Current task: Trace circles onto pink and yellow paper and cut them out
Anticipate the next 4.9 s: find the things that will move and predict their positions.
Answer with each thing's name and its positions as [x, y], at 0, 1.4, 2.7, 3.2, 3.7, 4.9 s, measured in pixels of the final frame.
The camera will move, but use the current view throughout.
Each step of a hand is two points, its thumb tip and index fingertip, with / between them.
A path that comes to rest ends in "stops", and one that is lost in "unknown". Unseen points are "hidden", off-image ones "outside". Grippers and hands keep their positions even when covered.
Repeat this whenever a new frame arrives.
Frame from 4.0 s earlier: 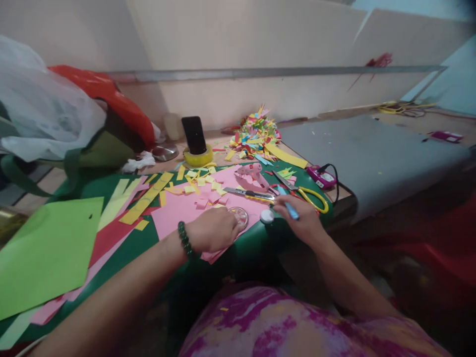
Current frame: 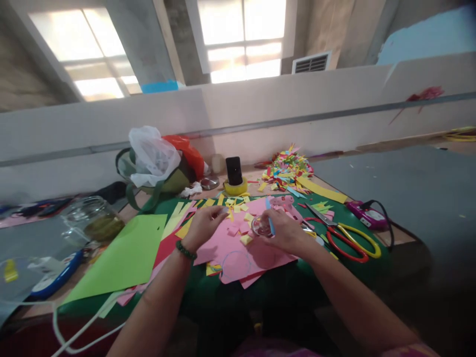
round patterned tin: [260, 226] hidden [282, 230] stops
light blue marker pen: [270, 217] [253, 228] [319, 193] [340, 206] stops
red and yellow handled scissors: [336, 234] [336, 234] [336, 234] [334, 227] [349, 240] [349, 246]
left hand: [229, 211]/[226, 218] [245, 226]/[247, 228] [228, 208]/[229, 206] [220, 214]/[216, 215] [203, 236]/[190, 228] [222, 224]/[213, 213]
right hand: [262, 232]/[264, 222] [262, 230]/[250, 227] [324, 203]/[321, 205] [342, 235]/[341, 227] [365, 252]/[368, 243] [335, 265]/[328, 239]

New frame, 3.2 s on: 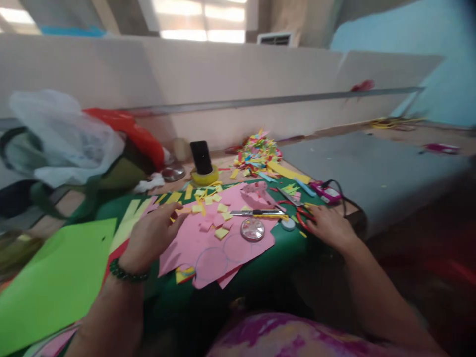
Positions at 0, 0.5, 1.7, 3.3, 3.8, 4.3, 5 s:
red and yellow handled scissors: [300, 209] [313, 220] [315, 232] [297, 207] [305, 214] stops
pink paper sheet with traced circles: [212, 241] [212, 241] [212, 241] [193, 251] [161, 255] [186, 272] [226, 282]
left hand: [183, 215]/[180, 216] [165, 243]/[146, 237] [189, 224]/[177, 212] [161, 244]/[156, 243] [123, 234]/[132, 228] unknown
right hand: [306, 215]/[304, 207] [323, 227]/[325, 219] [305, 248]/[297, 222] [297, 208]/[296, 205] [246, 225]/[243, 222] [230, 293]/[208, 269] [259, 266]/[247, 265]

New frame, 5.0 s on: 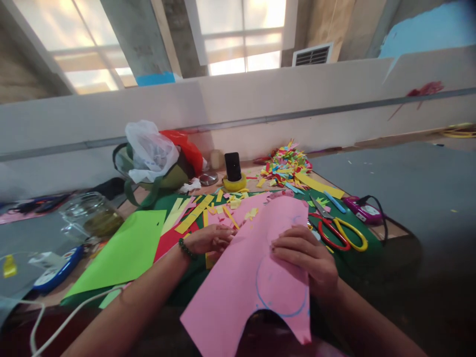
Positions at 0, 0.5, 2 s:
pink paper sheet with traced circles: [249, 273] [252, 255] [219, 279]
left hand: [235, 238]/[232, 235] [245, 221]/[239, 219] [210, 231]/[215, 222]
right hand: [278, 259]/[268, 256] [286, 230]/[278, 231] [219, 219]/[214, 215]

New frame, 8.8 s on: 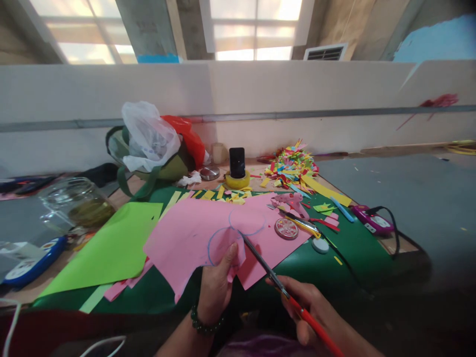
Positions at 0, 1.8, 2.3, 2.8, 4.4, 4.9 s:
red and yellow handled scissors: [290, 297] [293, 303] [291, 302] [294, 301] [304, 307] [309, 307]
pink paper sheet with traced circles: hidden hidden [209, 238] [210, 237] [219, 241] [220, 240]
right hand: [303, 340]/[269, 299] [303, 345]/[277, 311] [300, 345]/[278, 310] [304, 346]/[276, 308] [313, 350]/[283, 314] [320, 341]/[288, 314]

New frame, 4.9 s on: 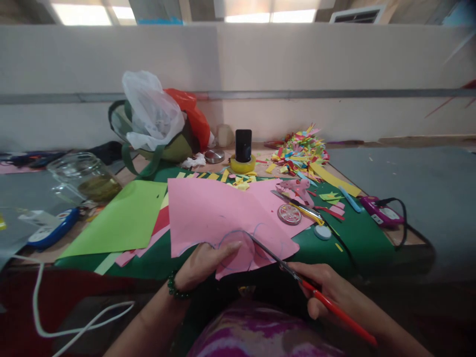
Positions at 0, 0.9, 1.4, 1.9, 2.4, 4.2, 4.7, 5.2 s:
red and yellow handled scissors: [306, 286] [309, 276] [309, 275] [303, 263] [299, 253] hidden [300, 267] [299, 265]
pink paper sheet with traced circles: [222, 220] [216, 217] [212, 216] [196, 207] [185, 184] hidden [238, 208] [252, 214]
left hand: [241, 242]/[220, 269] [230, 243]/[232, 240] [231, 238]/[231, 247] [217, 234]/[223, 228] [214, 213]/[216, 223] unknown
right hand: [315, 315]/[283, 290] [326, 315]/[292, 283] [325, 311]/[290, 282] [316, 309]/[277, 260] [319, 294]/[267, 243] unknown

